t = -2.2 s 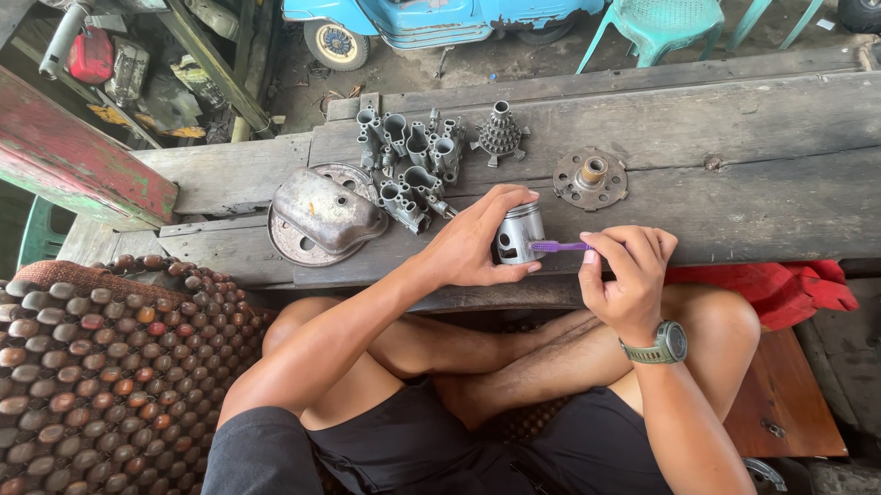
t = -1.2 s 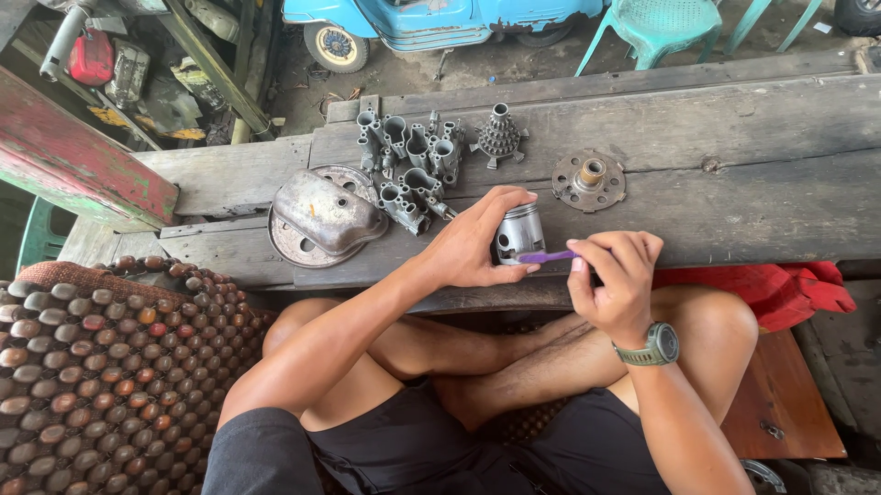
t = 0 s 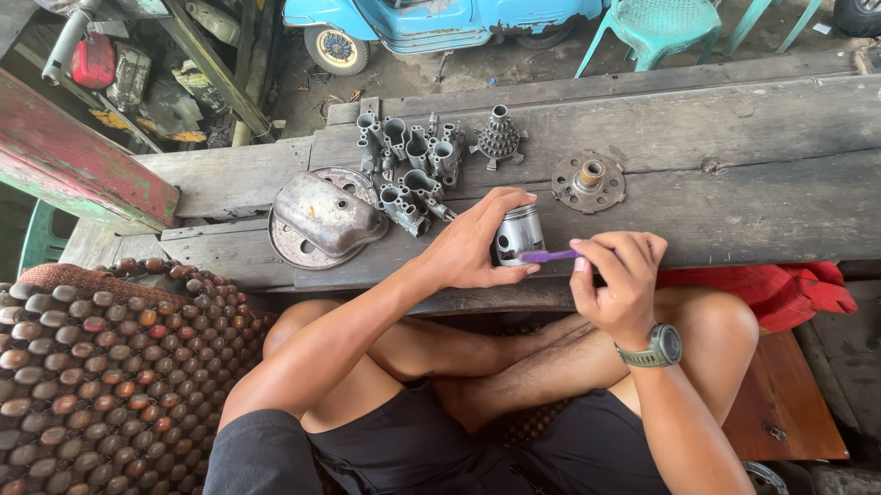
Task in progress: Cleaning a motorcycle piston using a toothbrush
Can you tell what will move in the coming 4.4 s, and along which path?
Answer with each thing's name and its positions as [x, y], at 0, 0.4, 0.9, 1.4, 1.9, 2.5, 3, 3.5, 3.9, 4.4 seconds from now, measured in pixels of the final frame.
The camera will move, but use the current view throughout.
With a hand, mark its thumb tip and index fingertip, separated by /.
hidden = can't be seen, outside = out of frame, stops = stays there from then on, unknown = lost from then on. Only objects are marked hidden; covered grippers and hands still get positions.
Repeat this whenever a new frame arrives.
purple toothbrush: [557, 256] [561, 253] [537, 255] [540, 252] [550, 254] [551, 259] [554, 256] [558, 251] [558, 253] [547, 262]
right hand: [580, 254]/[569, 241] [583, 253]/[571, 240] [557, 254]/[545, 245] [560, 250]/[547, 241] [569, 252]/[559, 241] [572, 257]/[559, 246] [573, 253]/[561, 242] [576, 250]/[563, 239] [577, 250]/[566, 240] [564, 258]/[552, 247]

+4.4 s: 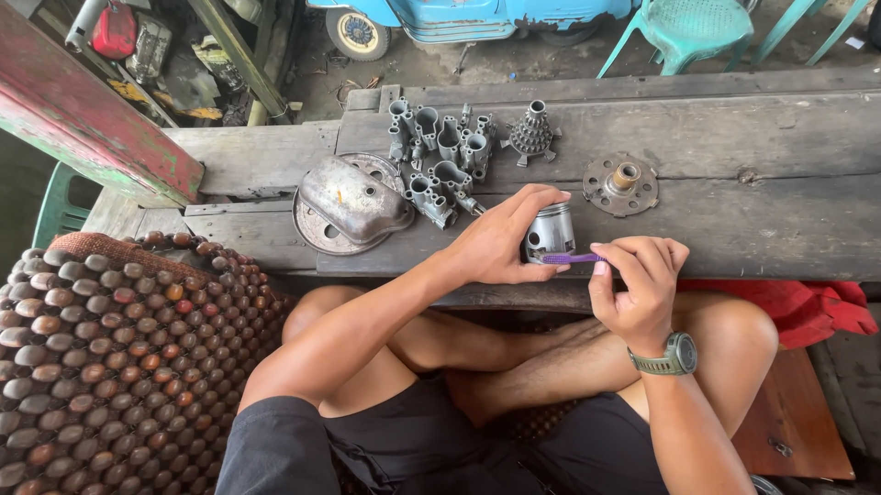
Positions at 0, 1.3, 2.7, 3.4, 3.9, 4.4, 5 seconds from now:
purple toothbrush: [581, 258] [591, 253] [593, 250] [581, 258] [597, 251] [591, 262] [591, 248]
right hand: [600, 256]/[588, 244] [611, 253]/[600, 240] [614, 254]/[604, 242] [605, 260]/[592, 246] [623, 253]/[607, 239] [617, 263]/[602, 246] [619, 253]/[602, 235]

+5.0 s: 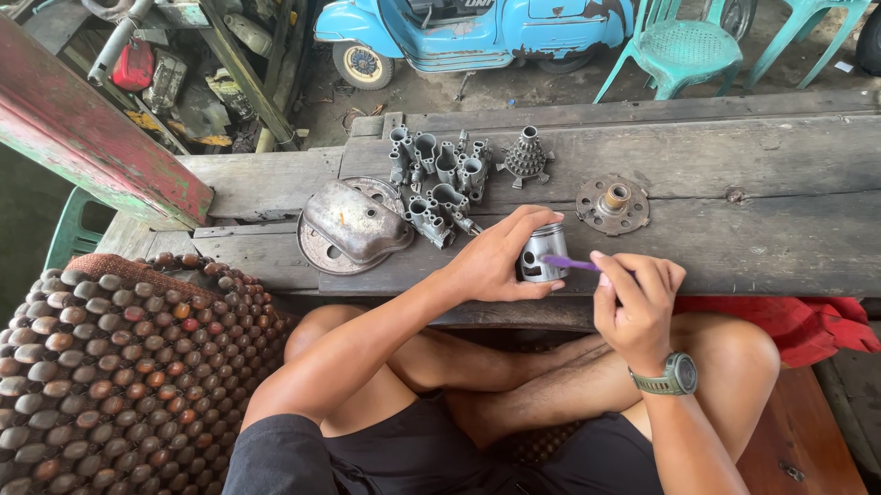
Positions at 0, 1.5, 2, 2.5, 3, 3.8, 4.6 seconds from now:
purple toothbrush: [580, 264] [575, 274] [583, 266] [588, 265] [575, 274] [574, 275] [574, 282]

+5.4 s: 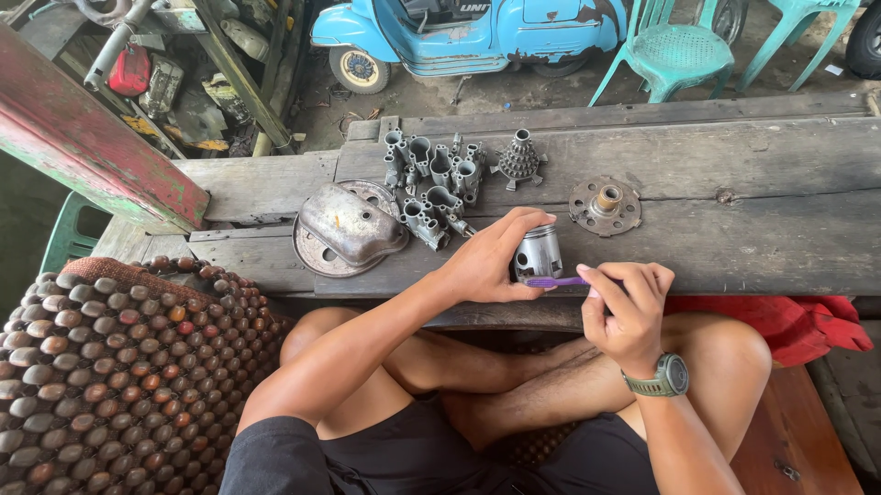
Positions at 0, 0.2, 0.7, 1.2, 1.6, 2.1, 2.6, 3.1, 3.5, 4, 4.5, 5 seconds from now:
silver metal piston: [537, 254] [535, 254] [536, 252] [537, 254] [534, 255] [523, 257] stops
purple toothbrush: [564, 282] [579, 270] [572, 276] [562, 282] [560, 281] [529, 285] [546, 275] [562, 278] [560, 284] [563, 281] [570, 309] [561, 251]
left hand: [547, 289]/[550, 218] [550, 287]/[550, 218] [549, 288]/[550, 218] [547, 288]/[549, 217] [545, 291]/[547, 218] [534, 296]/[534, 223] [535, 298]/[533, 225] [540, 295]/[539, 223] [538, 294]/[538, 222] [537, 291]/[536, 219] [526, 296]/[529, 222] [529, 295]/[535, 219]
right hand: [598, 282]/[576, 265] [614, 274]/[592, 257] [605, 277]/[585, 261] [592, 282]/[573, 266] [588, 283]/[566, 266] [566, 294]/[542, 279] [574, 282]/[551, 266] [586, 281]/[569, 267] [582, 287]/[566, 272] [590, 298]/[576, 275] [619, 338]/[592, 304] [595, 273]/[575, 248]

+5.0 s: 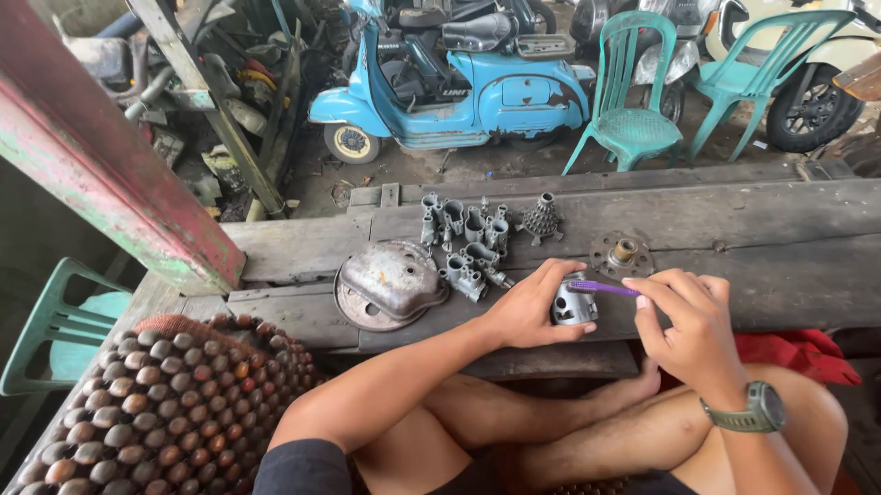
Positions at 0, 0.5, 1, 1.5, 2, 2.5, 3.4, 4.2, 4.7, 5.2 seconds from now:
silver metal piston: [574, 300] [575, 293] [582, 300] [585, 301] [586, 302] [588, 303] [594, 308] [594, 306] [593, 307] [590, 312]
purple toothbrush: [613, 289] [644, 293] [636, 308] [620, 320] [622, 315] [628, 316] [613, 332] [619, 329] [621, 328] [631, 315]
left hand: [585, 330]/[580, 264] [590, 322]/[579, 260] [599, 331]/[592, 267] [600, 332]/[596, 268] [600, 333]/[596, 269] [600, 336]/[597, 270] [607, 339]/[608, 278] [609, 338]/[607, 277] [608, 338]/[605, 278] [604, 346]/[603, 282]
right hand: [646, 306]/[626, 285] [655, 308]/[657, 283] [649, 316]/[647, 309] [632, 323]/[627, 321] [637, 322]/[631, 317] [637, 323]/[632, 318] [628, 341]/[623, 332] [630, 337]/[626, 330] [630, 335]/[628, 329] [645, 322]/[640, 320]

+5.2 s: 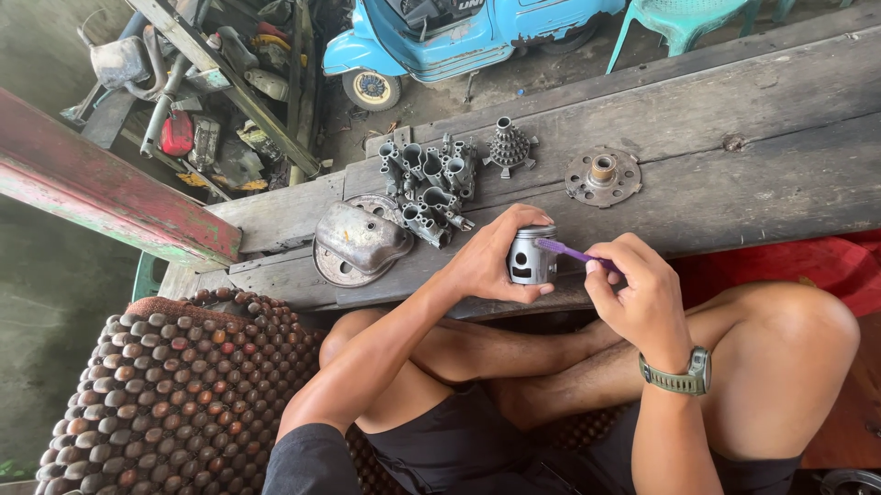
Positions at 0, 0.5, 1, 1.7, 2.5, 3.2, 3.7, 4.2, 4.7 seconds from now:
purple toothbrush: [578, 254] [567, 257] [567, 256] [595, 245] [572, 249] stops
right hand: [595, 261]/[587, 260] [585, 259]/[576, 254] [587, 259]/[579, 255] [613, 247]/[604, 242] [590, 254]/[577, 246] stops

